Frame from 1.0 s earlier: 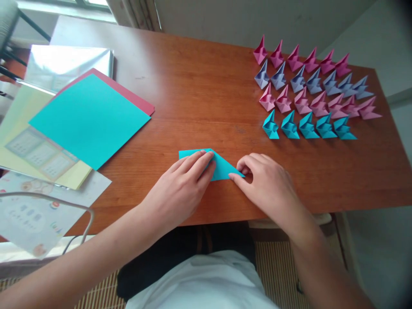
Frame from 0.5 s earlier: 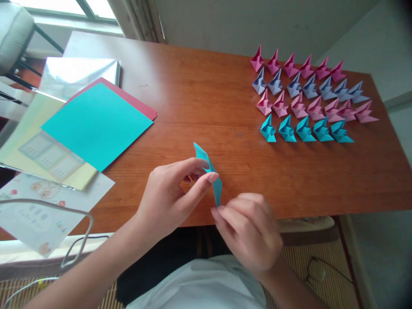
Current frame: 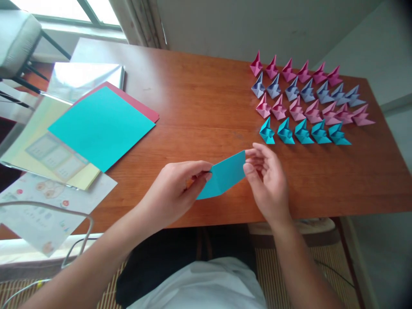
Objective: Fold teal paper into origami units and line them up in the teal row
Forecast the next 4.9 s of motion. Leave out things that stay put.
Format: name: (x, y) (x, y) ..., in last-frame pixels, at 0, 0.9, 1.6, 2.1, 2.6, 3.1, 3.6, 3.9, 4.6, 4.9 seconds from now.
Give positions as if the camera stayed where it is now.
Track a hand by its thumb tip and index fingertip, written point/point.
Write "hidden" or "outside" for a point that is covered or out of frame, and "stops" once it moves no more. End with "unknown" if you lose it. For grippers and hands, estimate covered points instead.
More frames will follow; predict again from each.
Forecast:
folded teal paper: (222, 175) (219, 175) (215, 179) stops
left hand: (211, 175)/(213, 178) (203, 178)/(208, 167) stops
right hand: (247, 167)/(253, 147) (235, 161)/(234, 161) (233, 186)/(219, 183) (232, 187)/(220, 186) (231, 191)/(222, 186) (230, 192)/(221, 188) (230, 192)/(221, 189) (231, 193)/(221, 190) (231, 194)/(221, 192) (230, 193)/(219, 193)

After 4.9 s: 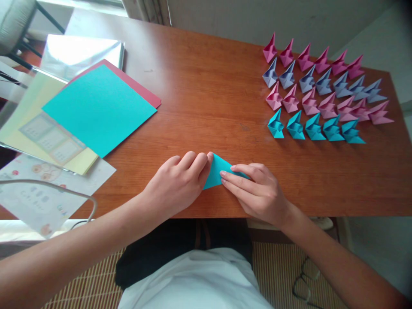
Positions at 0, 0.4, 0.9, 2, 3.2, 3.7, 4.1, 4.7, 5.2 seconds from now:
folded teal paper: (216, 172) (219, 168) (221, 168) (221, 168) (224, 171) stops
left hand: (202, 171)/(211, 156) (208, 179)/(216, 169) (205, 181)/(218, 167) (209, 181)/(219, 169) (208, 180)/(218, 169) (208, 180)/(219, 169) (206, 179)/(218, 168) (214, 176)/(220, 165) (218, 178)/(223, 154)
right hand: (232, 187)/(221, 186) (232, 187)/(221, 186) (232, 187)/(220, 186) (232, 188)/(223, 185) (217, 151)/(227, 152) (247, 169)/(256, 171) (260, 176)/(263, 182) (236, 172)/(242, 171) (236, 168)/(233, 169)

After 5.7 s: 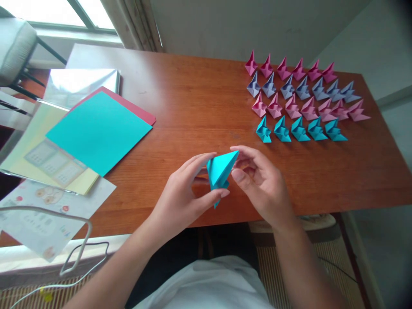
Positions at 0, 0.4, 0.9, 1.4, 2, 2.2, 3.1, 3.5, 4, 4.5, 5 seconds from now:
folded teal paper: (220, 172) (219, 174) (219, 174) (218, 173) (218, 174) (217, 174) (219, 182) (220, 182) (215, 181) (215, 182) (220, 185)
left hand: (229, 193)/(219, 157) (230, 197)/(222, 160) (228, 198)/(224, 161) (227, 199)/(221, 161) (228, 200)/(220, 162) (227, 198)/(219, 162) (208, 179)/(218, 162) (206, 179)/(218, 162) (222, 182)/(215, 160) (218, 189)/(214, 166) (214, 182)/(218, 177)
right hand: (230, 173)/(230, 152) (219, 182)/(219, 160) (218, 182)/(218, 164) (217, 188)/(217, 166) (216, 189)/(216, 168) (217, 187)/(216, 169) (230, 177)/(219, 166) (231, 173)/(219, 167) (233, 186)/(217, 173) (222, 173)/(220, 164) (229, 172)/(226, 168)

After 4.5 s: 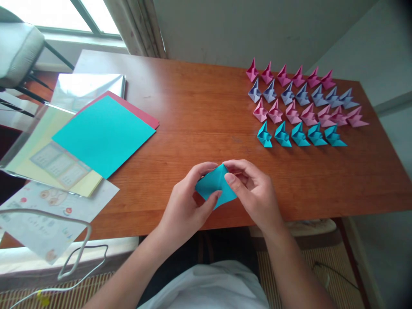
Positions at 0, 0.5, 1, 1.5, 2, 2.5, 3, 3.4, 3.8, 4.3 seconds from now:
folded teal paper: (218, 185) (222, 189) (221, 194) (221, 197) (221, 198) (221, 200) (218, 195) (220, 196) (219, 196) (220, 200)
left hand: (220, 192)/(217, 170) (216, 185)/(220, 181) (220, 189)/(223, 186) (226, 196)/(223, 201) (228, 197)/(224, 204) (228, 195)/(226, 199) (217, 180)/(210, 196) (223, 186)/(213, 197) stops
right hand: (225, 176)/(223, 168) (231, 176)/(229, 172) (227, 179)/(225, 175) (225, 184)/(223, 185) (228, 184)/(228, 191) (224, 181)/(224, 187) (229, 177)/(224, 185) stops

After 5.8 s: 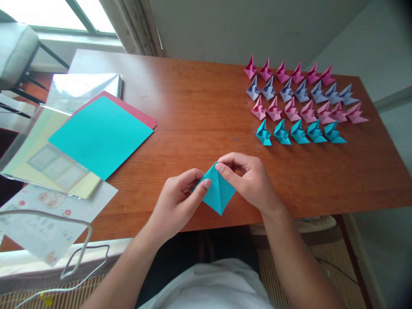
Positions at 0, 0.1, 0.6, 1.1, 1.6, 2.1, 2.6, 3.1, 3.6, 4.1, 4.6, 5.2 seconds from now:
folded teal paper: (217, 189) (216, 192) (219, 195) (219, 197) (219, 192) (217, 178) (218, 182) (231, 168) (212, 183) stops
left hand: (215, 183)/(208, 194) (220, 188)/(214, 189) (219, 183)/(219, 192) (221, 188)/(219, 190) (213, 182)/(211, 191) (223, 186)/(216, 185) (224, 185)/(216, 192) (205, 191)/(200, 203) (201, 188)/(209, 182) stops
right hand: (215, 167)/(215, 171) (215, 171)/(214, 176) (216, 176)/(218, 181) (217, 176)/(216, 181) (222, 173)/(223, 180) (227, 167)/(227, 175) (228, 164)/(226, 169) (239, 152)/(237, 156) (210, 166)/(208, 166) (228, 175)/(223, 176) (232, 188)/(221, 174) (224, 189)/(215, 179)

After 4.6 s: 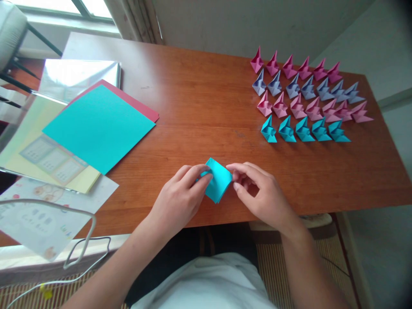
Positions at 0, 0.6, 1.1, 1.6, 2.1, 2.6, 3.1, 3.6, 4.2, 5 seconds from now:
left hand: (204, 184)/(212, 179) (204, 184)/(213, 179) (202, 189)/(217, 178) (217, 184)/(214, 184) (213, 177)/(214, 178) (215, 174)/(213, 176) (215, 176)/(213, 178) (203, 179)/(204, 183) (200, 175)/(203, 170) (208, 170)/(212, 162)
right hand: (236, 185)/(225, 171) (228, 185)/(219, 176) (226, 187)/(218, 185) (228, 180)/(219, 182) (226, 178)/(223, 178) (228, 179)/(224, 176) (226, 175)/(222, 176) (222, 174)/(220, 177) (221, 172)/(220, 175) (222, 165)/(223, 172)

